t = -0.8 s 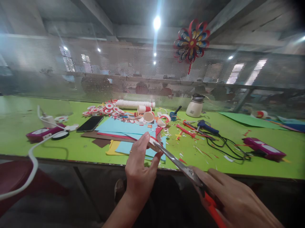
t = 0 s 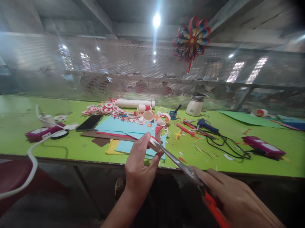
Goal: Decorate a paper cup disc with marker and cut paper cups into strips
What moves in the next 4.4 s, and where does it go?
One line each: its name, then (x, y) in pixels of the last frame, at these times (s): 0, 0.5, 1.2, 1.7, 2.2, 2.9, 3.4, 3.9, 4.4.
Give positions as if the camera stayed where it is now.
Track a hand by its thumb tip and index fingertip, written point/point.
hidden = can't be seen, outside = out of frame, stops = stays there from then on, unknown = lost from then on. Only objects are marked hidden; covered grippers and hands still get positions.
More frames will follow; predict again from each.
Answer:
red-handled scissors: (193, 177) (194, 178) (196, 186) (195, 183) (192, 192) (202, 176) (197, 156) (191, 162) (193, 151)
paper cup bottom disc: (154, 144) (154, 145) (153, 146) (155, 147) (154, 148) (145, 140) (136, 137) (140, 138) (140, 138)
left hand: (158, 150)/(153, 135) (159, 151)/(153, 136) (156, 152)/(152, 136) (158, 154)/(154, 136) (158, 155)/(155, 138) (151, 147)/(143, 132) (145, 139)/(131, 131) (144, 140)/(138, 129) (147, 143)/(138, 128)

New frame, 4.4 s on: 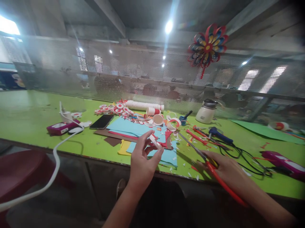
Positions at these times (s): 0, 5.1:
red-handled scissors: (207, 161) (200, 155)
left hand: (163, 147)/(154, 132) (132, 111)/(129, 108)

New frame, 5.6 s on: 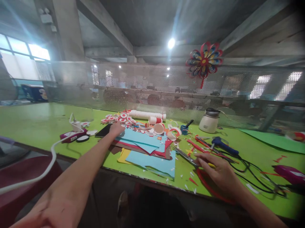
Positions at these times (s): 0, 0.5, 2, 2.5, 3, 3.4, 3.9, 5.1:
red-handled scissors: (197, 166) (198, 166) (199, 168) (200, 167) (207, 147) (197, 132) (192, 136) (187, 138)
left hand: (125, 127)/(122, 124) (124, 129)/(121, 126) (133, 135)/(133, 130) (133, 133)/(132, 128) (131, 133)/(129, 130) (125, 130)/(125, 133) (126, 131)/(126, 133) (166, 128)/(162, 124)
right hand: (199, 160)/(194, 157) (204, 159)/(199, 155) (213, 179)/(198, 163) (206, 170)/(200, 164) (204, 149)/(199, 140) (188, 128)/(189, 127) (186, 131)/(185, 135) (182, 137)/(182, 134)

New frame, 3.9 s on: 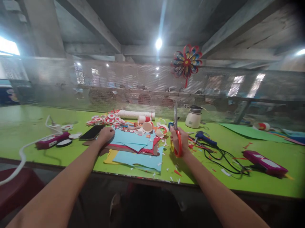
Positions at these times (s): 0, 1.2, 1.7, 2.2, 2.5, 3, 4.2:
red-handled scissors: (176, 132) (173, 134) (172, 133) (173, 134) (174, 134) (169, 137) (165, 137)
red and white paper cup: (148, 127) (151, 125) (147, 121) (139, 128) (142, 136) (144, 138) (140, 133)
left hand: (113, 132)/(114, 134) (154, 127)/(150, 122) (142, 121)/(142, 122) (135, 124)/(136, 126) (141, 131)/(140, 132) (143, 132)/(144, 131) (142, 128)/(141, 122)
right hand: (171, 128)/(170, 132) (169, 134)/(168, 131) (169, 134)/(168, 131) unknown

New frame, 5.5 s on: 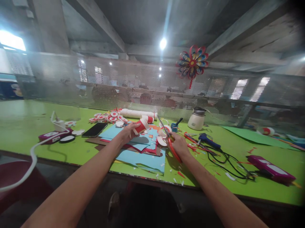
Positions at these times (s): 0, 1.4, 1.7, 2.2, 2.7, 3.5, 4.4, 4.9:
red-handled scissors: (169, 137) (163, 146) (161, 146) (162, 144) (161, 145) (163, 144) stops
left hand: (141, 124)/(142, 125) (137, 120)/(139, 119) (137, 121)/(138, 121) (137, 125)/(137, 116) (140, 125)/(141, 119) stops
right hand: (168, 140)/(166, 135) (161, 147)/(158, 145) (160, 149)/(158, 146) (161, 147)/(157, 144) (160, 148)/(158, 144) (159, 147)/(157, 142) (158, 146)/(156, 145) (157, 147)/(156, 147)

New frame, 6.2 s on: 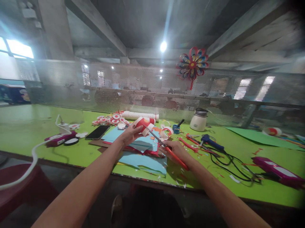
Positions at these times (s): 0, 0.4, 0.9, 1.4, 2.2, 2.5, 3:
right hand: (160, 148)/(160, 151) (164, 150)/(162, 152) (162, 148)/(162, 153) (162, 149)/(159, 150) (163, 149)/(160, 150) (163, 149)/(162, 153) (167, 151)/(161, 149)

